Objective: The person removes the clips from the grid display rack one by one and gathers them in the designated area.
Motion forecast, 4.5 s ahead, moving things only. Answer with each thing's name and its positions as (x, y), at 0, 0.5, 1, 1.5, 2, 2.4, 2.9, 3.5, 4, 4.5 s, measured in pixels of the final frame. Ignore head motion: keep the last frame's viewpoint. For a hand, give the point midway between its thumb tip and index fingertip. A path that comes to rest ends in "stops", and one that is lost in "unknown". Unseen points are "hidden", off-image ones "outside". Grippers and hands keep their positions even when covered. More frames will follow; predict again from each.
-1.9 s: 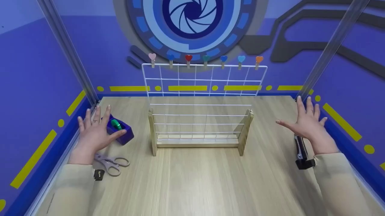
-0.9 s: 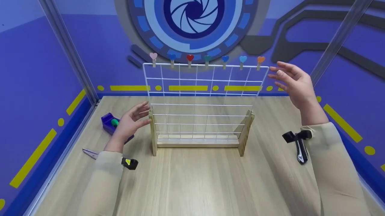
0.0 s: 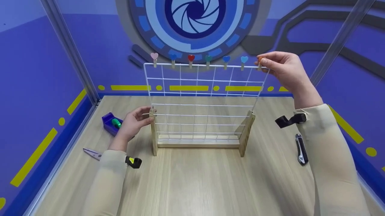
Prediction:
orange heart clip: (260, 62) (260, 62) (261, 62) (260, 61) (262, 58) (259, 73) (237, 110) (211, 143) (200, 163) (198, 167)
right hand: (260, 63) (261, 62) (262, 62) (261, 60) (264, 57) (260, 74) (239, 109) (212, 145) (200, 163) (200, 167)

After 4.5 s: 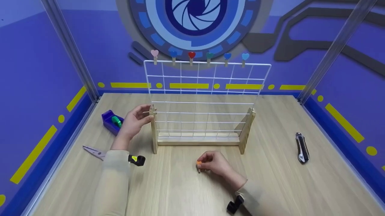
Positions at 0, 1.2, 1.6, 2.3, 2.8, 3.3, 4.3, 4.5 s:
right hand: (200, 165) (200, 165) (203, 162) (223, 135) (248, 97) (255, 53) (243, 62) (244, 63)

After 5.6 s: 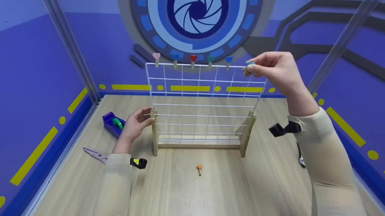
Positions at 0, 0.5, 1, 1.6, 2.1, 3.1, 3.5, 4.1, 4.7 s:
light blue heart clip: (248, 67) (233, 95) (221, 121) (213, 147) (209, 162) (206, 169) stops
right hand: (249, 70) (232, 99) (221, 125) (213, 149) (210, 164) (207, 170) (207, 169) (217, 157) (227, 126)

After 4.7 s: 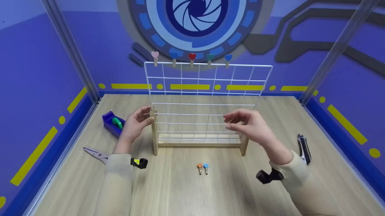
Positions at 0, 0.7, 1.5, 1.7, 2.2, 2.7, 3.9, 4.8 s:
dark blue heart clip: (228, 59) (228, 59) (228, 59) (228, 60) (229, 60) (230, 56) (224, 101) (215, 131)
right hand: (227, 125) (240, 66) (228, 60) (228, 62) (228, 62) (231, 57) (223, 102) (215, 133)

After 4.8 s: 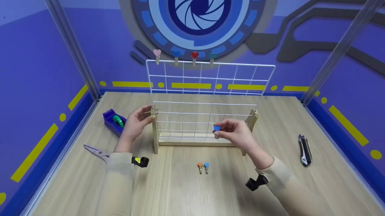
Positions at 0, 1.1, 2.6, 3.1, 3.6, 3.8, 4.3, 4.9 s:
dark blue heart clip: (217, 131) (214, 163) (212, 167) stops
right hand: (216, 133) (215, 163) (218, 162) (223, 138) (231, 98) (230, 80) (216, 56) (214, 60)

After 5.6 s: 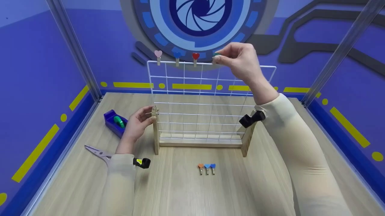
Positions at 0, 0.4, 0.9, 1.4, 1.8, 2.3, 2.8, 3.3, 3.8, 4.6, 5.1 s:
green heart clip: (215, 58) (219, 58) (218, 79) (220, 105) (222, 125) (223, 142) (222, 160) (219, 168) stops
right hand: (217, 60) (220, 59) (218, 81) (221, 107) (223, 125) (224, 143) (222, 161) (221, 168) (220, 168) (223, 165) (226, 152)

